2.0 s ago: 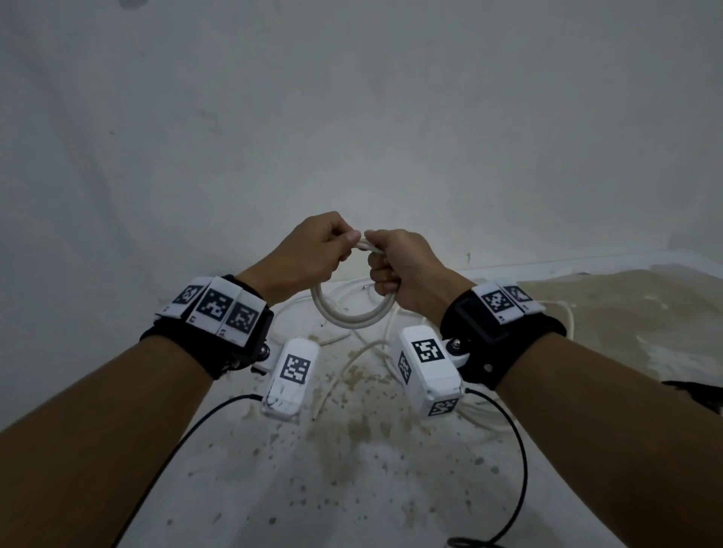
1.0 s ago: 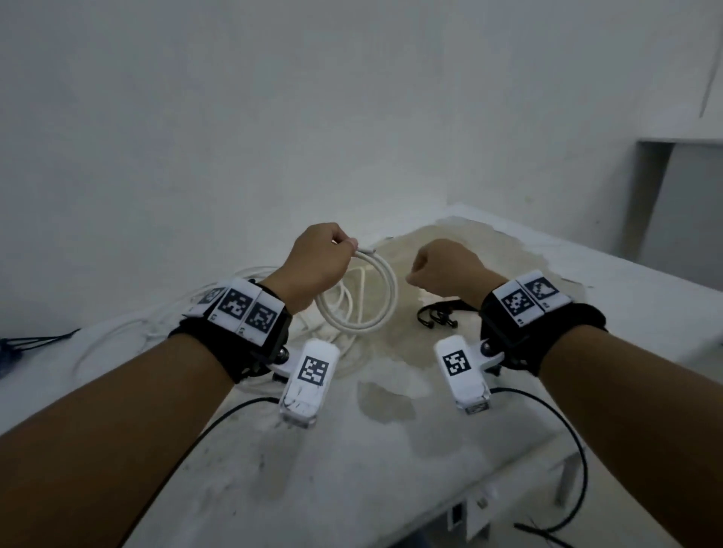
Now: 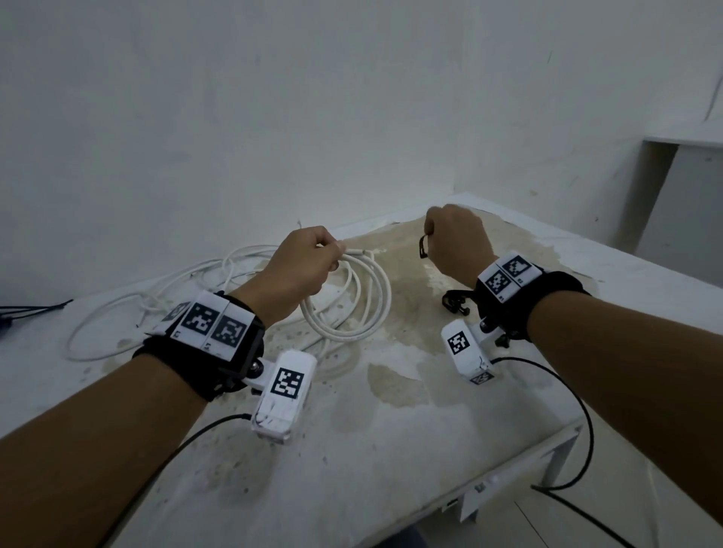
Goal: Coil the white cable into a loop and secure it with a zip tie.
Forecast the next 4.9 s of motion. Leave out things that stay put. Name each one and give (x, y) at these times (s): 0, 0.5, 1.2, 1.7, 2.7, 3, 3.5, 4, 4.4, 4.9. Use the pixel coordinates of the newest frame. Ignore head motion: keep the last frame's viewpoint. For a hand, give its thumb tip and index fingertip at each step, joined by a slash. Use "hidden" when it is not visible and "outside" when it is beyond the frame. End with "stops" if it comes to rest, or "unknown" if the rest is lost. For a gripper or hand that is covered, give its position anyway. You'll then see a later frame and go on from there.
small white cable coil: (348, 296) (291, 291) (161, 276) (176, 277) (139, 283) (141, 287) (135, 290) (139, 297) (140, 302) (148, 293)
black zip tie: (423, 246) (283, 252) (145, 251) (160, 252) (131, 235) (125, 246) (124, 249) (138, 253) (149, 255) (150, 250)
left hand: (339, 243)/(338, 257) (278, 237)/(277, 254) (135, 229)/(141, 241) (148, 231)/(164, 231) (116, 240)/(127, 239) (117, 248)/(130, 259) (112, 252)/(130, 252) (133, 254)/(139, 266) (140, 253)/(156, 265) (143, 243)/(153, 263)
right hand: (438, 232)/(432, 233) (290, 233)/(289, 229) (139, 222)/(153, 227) (156, 222)/(157, 224) (117, 214)/(127, 230) (128, 226)/(113, 221) (125, 229)/(118, 227) (138, 233)/(133, 235) (142, 242)/(138, 232) (126, 221)/(139, 227)

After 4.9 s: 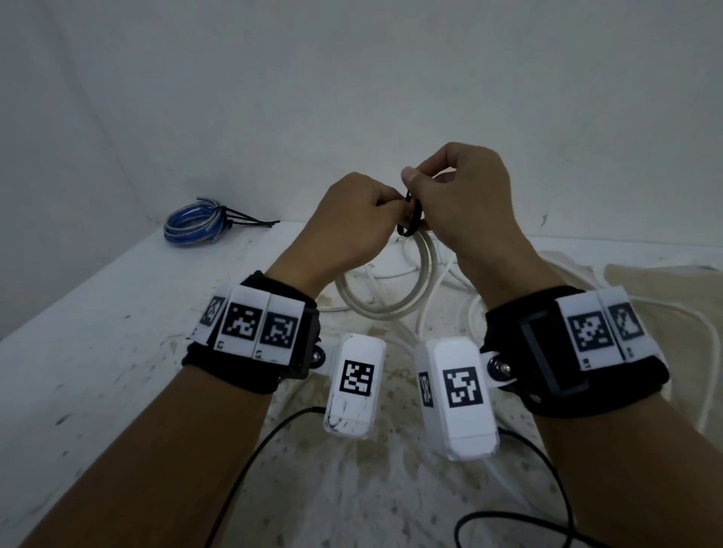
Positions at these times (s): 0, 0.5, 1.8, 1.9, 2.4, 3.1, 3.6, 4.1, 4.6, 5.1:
small white cable coil: (385, 269) (390, 273) (416, 271) (413, 270) (433, 275) (426, 276) (429, 281) (437, 281) (440, 283) (435, 288)
black zip tie: (410, 215) (422, 215) (433, 190) (428, 183) (454, 187) (442, 181) (440, 183) (446, 194) (447, 185) (450, 191)
left hand: (406, 202)/(405, 233) (417, 209)/(417, 243) (413, 200)/(400, 237) (410, 199)/(405, 232) (436, 199)/(420, 239) (422, 203)/(436, 215) (423, 208)/(434, 220) (426, 213)/(436, 235) (448, 210)/(448, 233) (441, 224)/(456, 240)
right hand: (400, 166)/(409, 179) (418, 185)/(418, 188) (426, 170)/(421, 199) (415, 176)/(415, 203) (441, 174)/(444, 205) (433, 174)/(443, 192) (432, 177)/(438, 193) (438, 187)/(442, 203) (439, 189)/(441, 208) (441, 195)/(446, 213)

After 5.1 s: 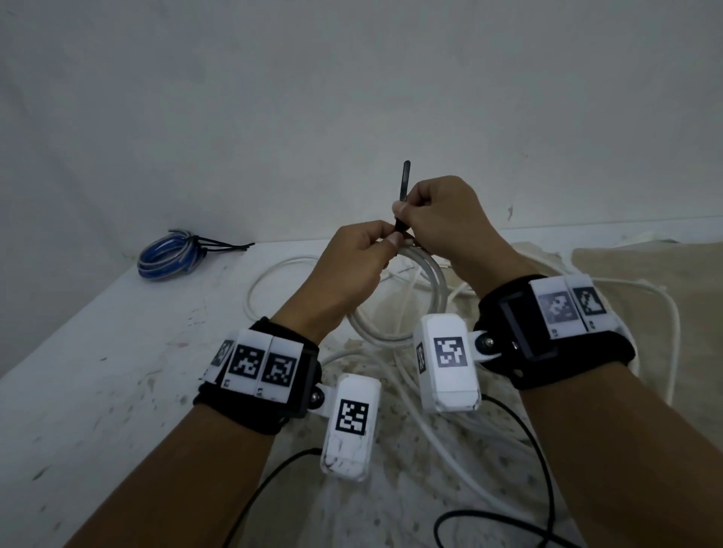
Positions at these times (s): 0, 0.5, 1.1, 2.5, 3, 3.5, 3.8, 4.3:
small white cable coil: (396, 295) (395, 300) (382, 300) (259, 250) (250, 255) (259, 256) stops
black zip tie: (403, 198) (404, 207) (396, 208) hidden hidden (307, 251) stops
white cable length: hidden hidden hidden hidden hidden (357, 299) (357, 299) (408, 297)
left hand: (397, 231)/(413, 245) (401, 235)/(413, 254) (388, 234)/(389, 247) (181, 264)/(184, 277) (189, 268)/(185, 281) (258, 296)/(259, 305) (353, 331)/(359, 335) (397, 343)/(386, 351)
right hand: (396, 202)/(402, 220) (398, 212)/(397, 226) (384, 213)/(381, 231) (269, 229)/(277, 244) (268, 255)/(271, 265) (343, 262)/(357, 269) (423, 303)/(440, 305) (449, 349)/(478, 360)

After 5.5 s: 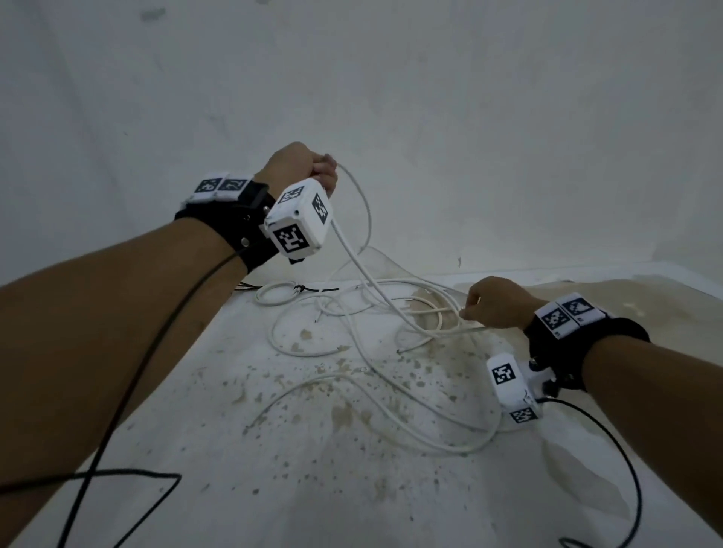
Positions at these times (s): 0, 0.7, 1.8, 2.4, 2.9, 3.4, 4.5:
white cable length: (364, 271) (365, 293) (411, 279) (424, 327) (456, 278) (418, 286) (395, 262)
left hand: (322, 165)/(328, 158) (337, 235)/(349, 235) (318, 214)/(329, 210) (368, 215)/(370, 214) (445, 258)/(448, 306) (352, 255)/(359, 250) (353, 232)/(367, 234)
right hand: (457, 311)/(472, 317) (486, 301)/(485, 297) (542, 293)/(554, 311) (549, 264)/(540, 268) (498, 217)/(487, 208) (512, 221)/(487, 233) (440, 212)/(426, 220)

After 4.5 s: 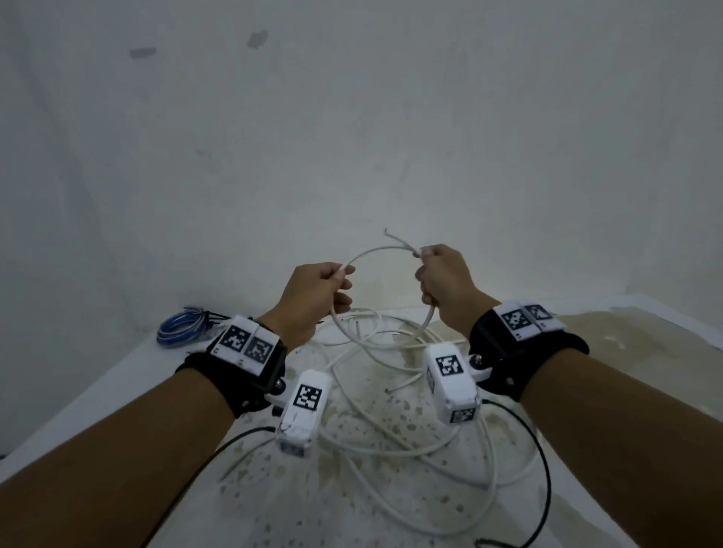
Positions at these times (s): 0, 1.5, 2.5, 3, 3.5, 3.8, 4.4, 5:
white cable length: (382, 297) (368, 305) (364, 303) (366, 309) (369, 318) (377, 317) (429, 243) (403, 264)
left hand: (340, 271)/(355, 272) (359, 254)/(366, 265) (361, 248)/(368, 265) (366, 254)/(366, 280) (361, 264)/(364, 284) (368, 265)/(366, 284) (393, 286)/(407, 280) (366, 240)/(382, 246)
right hand: (427, 251)/(414, 259) (381, 263)/(375, 267) (382, 254)/(373, 279) (374, 261)/(371, 291) (366, 275)/(369, 297) (372, 271)/(380, 296) (476, 201)/(455, 217) (443, 240)/(428, 257)

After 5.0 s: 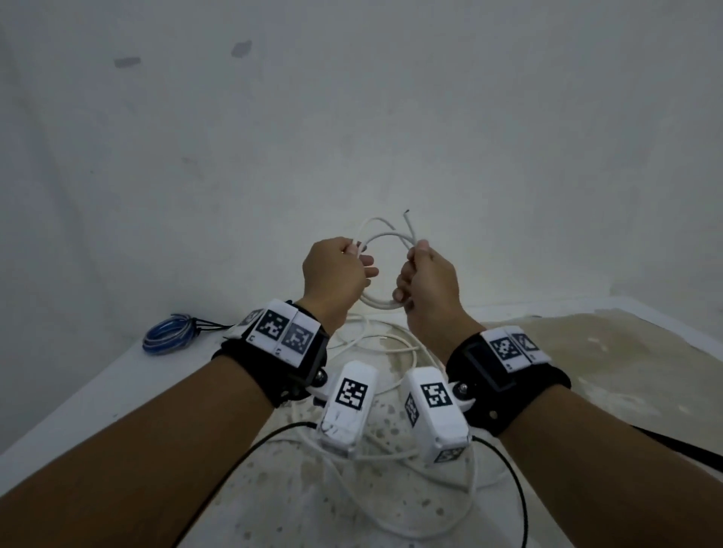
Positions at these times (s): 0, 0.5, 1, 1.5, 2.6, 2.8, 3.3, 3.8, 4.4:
white cable length: (385, 268) (360, 271) (351, 285) (345, 299) (345, 299) (348, 303) (346, 306) (353, 311) (377, 278)
left hand: (348, 245)/(365, 250) (334, 241)/(349, 252) (331, 252)/(354, 253) (355, 246)/(361, 264) (341, 240)/(351, 258) (346, 244)/(358, 262) (347, 247)/(338, 279) (355, 252)/(354, 272) (339, 277)/(357, 283)
right hand: (424, 244)/(409, 261) (391, 245)/(383, 260) (379, 256)/(372, 274) (362, 257)/(353, 284) (371, 270)/(350, 281) (369, 276)/(358, 285) (364, 262)/(348, 286) (368, 257)/(369, 283) (419, 250)/(407, 272)

